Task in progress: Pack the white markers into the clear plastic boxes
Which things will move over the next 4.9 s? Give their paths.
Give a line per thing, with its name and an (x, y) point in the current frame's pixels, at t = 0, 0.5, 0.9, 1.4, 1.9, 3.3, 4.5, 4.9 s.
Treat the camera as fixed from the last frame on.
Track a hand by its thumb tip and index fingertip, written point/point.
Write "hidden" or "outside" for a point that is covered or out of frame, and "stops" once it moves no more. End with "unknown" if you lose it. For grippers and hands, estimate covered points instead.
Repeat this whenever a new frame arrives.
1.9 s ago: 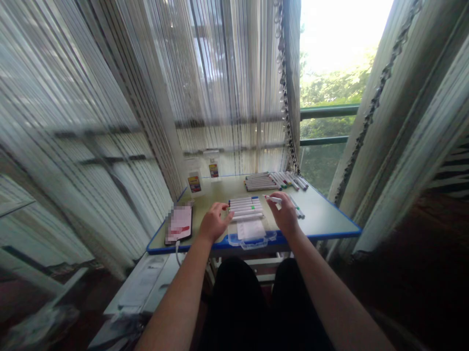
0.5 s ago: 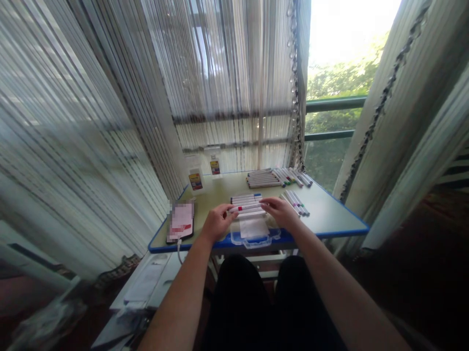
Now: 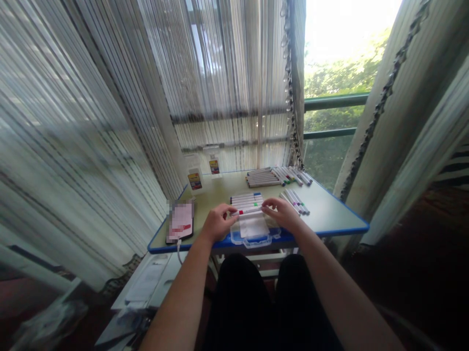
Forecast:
white marker with pale band: (291, 203) (291, 203) (291, 203) (291, 203) hidden (250, 204) (252, 209) (231, 205)
right hand: (263, 208)/(262, 208) (266, 215)/(261, 215) (266, 215)/(261, 214) (266, 216)/(260, 215) (284, 203)/(280, 197) (262, 208)/(255, 209) (263, 201)/(262, 194) (235, 200)/(233, 194)

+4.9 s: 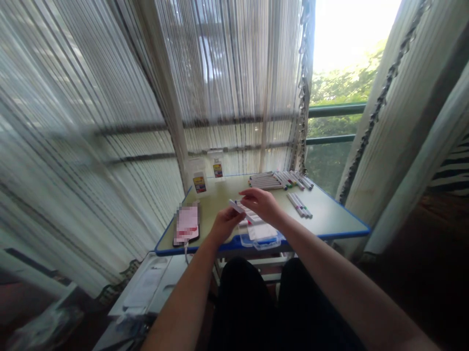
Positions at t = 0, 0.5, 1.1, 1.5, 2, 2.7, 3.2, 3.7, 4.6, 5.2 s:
white marker with pale band: (239, 208) (253, 210) (261, 222) stops
left hand: (246, 214)/(244, 215) (245, 214)/(242, 209) (247, 223)/(245, 223) (248, 223)/(246, 225) (246, 226)/(245, 225) (247, 225)/(247, 226) (244, 219)/(244, 219) (241, 217)/(243, 220) (238, 219)/(240, 223) (241, 221)/(243, 225)
right hand: (242, 204)/(239, 198) (267, 213)/(260, 211) (276, 218)/(271, 217) (275, 218)/(271, 218) (274, 219)/(270, 219) (275, 220)/(271, 220) (278, 215)/(272, 212) (277, 215)/(272, 215) (276, 214)/(272, 214) (276, 221)/(272, 222)

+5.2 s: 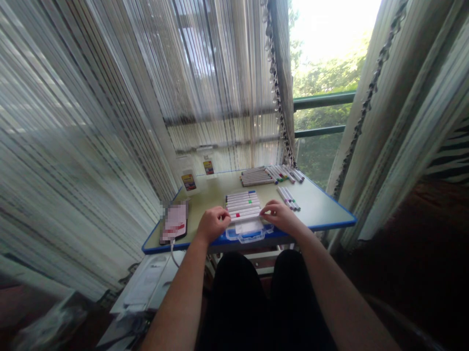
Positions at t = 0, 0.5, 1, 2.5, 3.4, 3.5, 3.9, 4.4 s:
white marker with purple band: (287, 199) (287, 199) (287, 199) (268, 197) (242, 210) (240, 211) (238, 207) (236, 201)
left hand: (227, 217)/(230, 221) (230, 220)/(231, 221) (235, 220)/(235, 220) (231, 212)/(231, 212) (238, 216)/(232, 210) (237, 217)/(231, 208) (234, 214)/(234, 212) (233, 212)/(233, 209)
right hand: (263, 215)/(260, 216) (265, 215)/(262, 213) (264, 214)/(262, 214) (274, 203)/(271, 198) (257, 213)/(255, 209) (252, 212)/(250, 209) (249, 207)/(249, 203) (245, 189)/(248, 180)

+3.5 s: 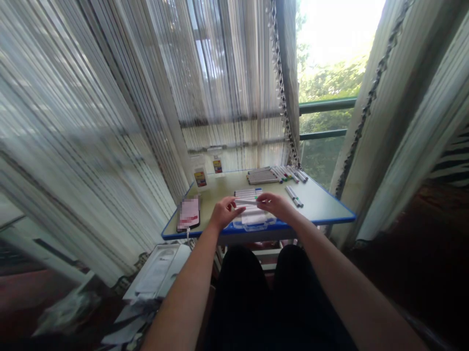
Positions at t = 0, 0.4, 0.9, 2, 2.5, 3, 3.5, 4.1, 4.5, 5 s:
white marker with purple band: (248, 203) (247, 199) (245, 194) (228, 197) (251, 202) (252, 205) (253, 205) (252, 209) (252, 213) (252, 213)
left hand: (245, 208)/(239, 201) (242, 205)/(241, 205) (241, 204)/(241, 202) (234, 201)/(233, 195) (240, 205)/(237, 203) (241, 207)/(238, 206) (243, 208)/(241, 207) (243, 213)/(241, 210) stops
right hand: (258, 205)/(256, 202) (256, 200)/(255, 197) (253, 184)/(255, 176) (247, 202)/(241, 199) (267, 205)/(264, 201) (267, 204)/(265, 202) (268, 206)/(266, 204) (268, 209)/(265, 207) stops

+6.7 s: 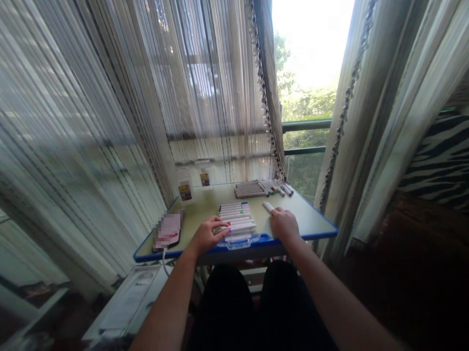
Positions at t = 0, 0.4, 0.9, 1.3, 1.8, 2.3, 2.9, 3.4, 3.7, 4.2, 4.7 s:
white marker with dark band: (270, 210) (269, 209) (269, 211) (269, 211) (269, 211) (264, 213) (232, 226) (209, 214) (207, 222) (236, 225) (237, 228)
left hand: (229, 231)/(229, 227) (227, 232)/(230, 230) (227, 232)/(227, 231) (227, 232)/(226, 231) (228, 232)/(226, 233) (235, 247)/(231, 224) (226, 227)/(227, 221) (219, 224)/(216, 224) (219, 224)/(216, 224) (225, 229)/(224, 227) (224, 231)/(222, 230)
right hand: (275, 216)/(270, 215) (273, 217)/(268, 216) (258, 224)/(253, 222) (253, 230)/(249, 230) (256, 225)/(252, 224) (272, 217)/(269, 214) (242, 219)/(242, 213) (223, 229)/(222, 217) (225, 229)/(222, 227) (251, 225)/(249, 219) (253, 226)/(250, 226)

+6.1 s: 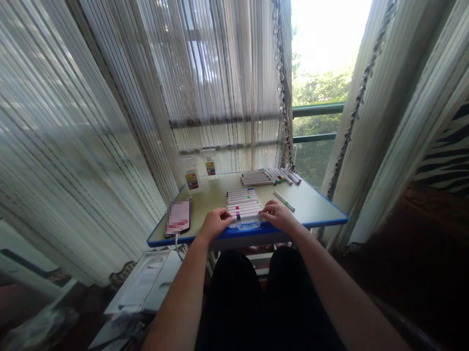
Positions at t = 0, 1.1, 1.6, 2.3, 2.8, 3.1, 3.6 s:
white marker with green band: (284, 202) (266, 194) (235, 205) (227, 206) (246, 220) stops
left hand: (232, 219)/(232, 221) (231, 211)/(231, 211) (232, 216)/(233, 212) (225, 210)/(225, 204) (235, 219)/(234, 215) (235, 220)/(236, 218) (235, 220)/(234, 220)
right hand: (261, 214)/(259, 216) (276, 197)/(276, 190) (235, 202)/(234, 193) (244, 211)/(239, 208) (261, 215)/(256, 213) (263, 215)/(257, 216) (267, 215)/(261, 218)

